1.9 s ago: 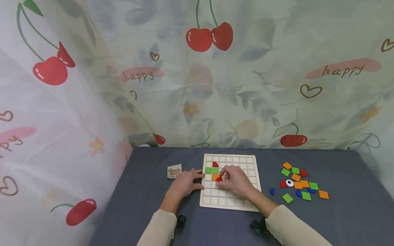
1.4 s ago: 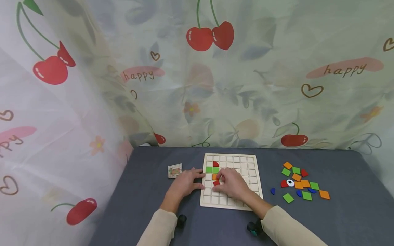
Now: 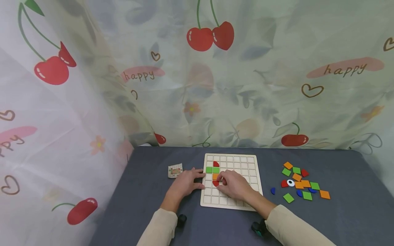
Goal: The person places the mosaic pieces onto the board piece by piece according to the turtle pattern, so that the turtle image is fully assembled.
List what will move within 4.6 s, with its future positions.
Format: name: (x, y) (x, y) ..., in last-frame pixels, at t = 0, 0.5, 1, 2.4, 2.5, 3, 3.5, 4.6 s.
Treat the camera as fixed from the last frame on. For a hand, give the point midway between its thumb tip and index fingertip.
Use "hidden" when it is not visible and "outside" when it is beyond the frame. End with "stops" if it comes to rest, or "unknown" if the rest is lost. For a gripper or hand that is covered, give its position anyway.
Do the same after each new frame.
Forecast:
white eye tile: (291, 182) (291, 182) (291, 182) (291, 182) (291, 182) (291, 182) (290, 183) (277, 167)
right hand: (217, 182) (217, 184) (220, 180) (269, 176) (272, 176) (283, 179) (286, 182) (269, 165)

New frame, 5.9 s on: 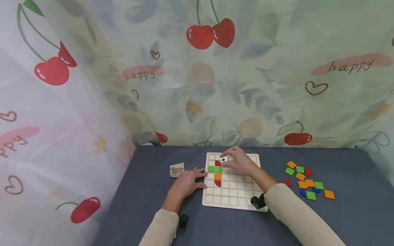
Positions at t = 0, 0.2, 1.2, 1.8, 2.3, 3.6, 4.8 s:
white eye tile: (223, 159) (217, 159) (211, 162) stops
right hand: (221, 160) (214, 159) (209, 159) (212, 159) (220, 156) (272, 164) (283, 170)

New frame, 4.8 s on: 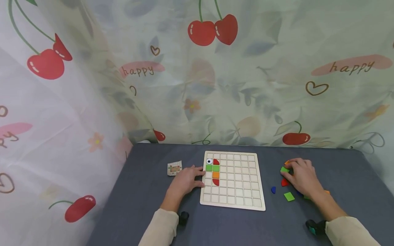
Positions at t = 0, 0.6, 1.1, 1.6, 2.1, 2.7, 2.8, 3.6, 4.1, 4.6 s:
green square tile: (284, 170) (268, 168) (250, 167) (228, 172) (223, 175) stops
right hand: (280, 169) (264, 168) (246, 166) (226, 171) (220, 174) (220, 174) (221, 173) (238, 172) (258, 167) (276, 162)

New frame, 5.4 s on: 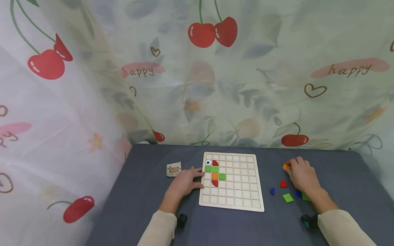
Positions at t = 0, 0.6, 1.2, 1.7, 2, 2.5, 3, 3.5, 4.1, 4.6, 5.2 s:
orange square tile: (286, 167) (275, 167) (251, 171) (237, 177) (226, 183) (222, 183) stops
right hand: (282, 166) (271, 166) (248, 171) (234, 177) (224, 181) (219, 182) (220, 182) (221, 182) (224, 175) (236, 175) (258, 178)

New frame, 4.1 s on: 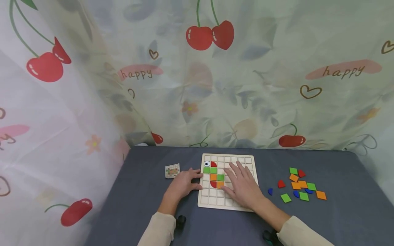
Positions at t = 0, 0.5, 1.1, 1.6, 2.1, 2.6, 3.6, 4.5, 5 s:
blue semicircle tile: (270, 191) (270, 191) (270, 191) (270, 191) (272, 192) (274, 192) (238, 186) (220, 194) (221, 195)
right hand: (222, 176) (235, 176) (256, 178) (264, 185) (268, 192) (270, 191) (236, 185) (219, 192) (220, 192)

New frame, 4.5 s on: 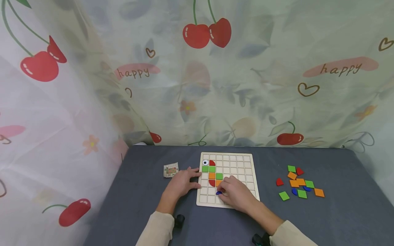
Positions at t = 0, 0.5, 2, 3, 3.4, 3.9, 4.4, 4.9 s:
red quarter-circle tile: (280, 182) (280, 182) (280, 182) (279, 182) (278, 177) (263, 170) (238, 166) (224, 166)
right hand: (218, 191) (218, 190) (267, 167) (276, 179) (275, 177) (261, 170) (236, 167) (224, 166)

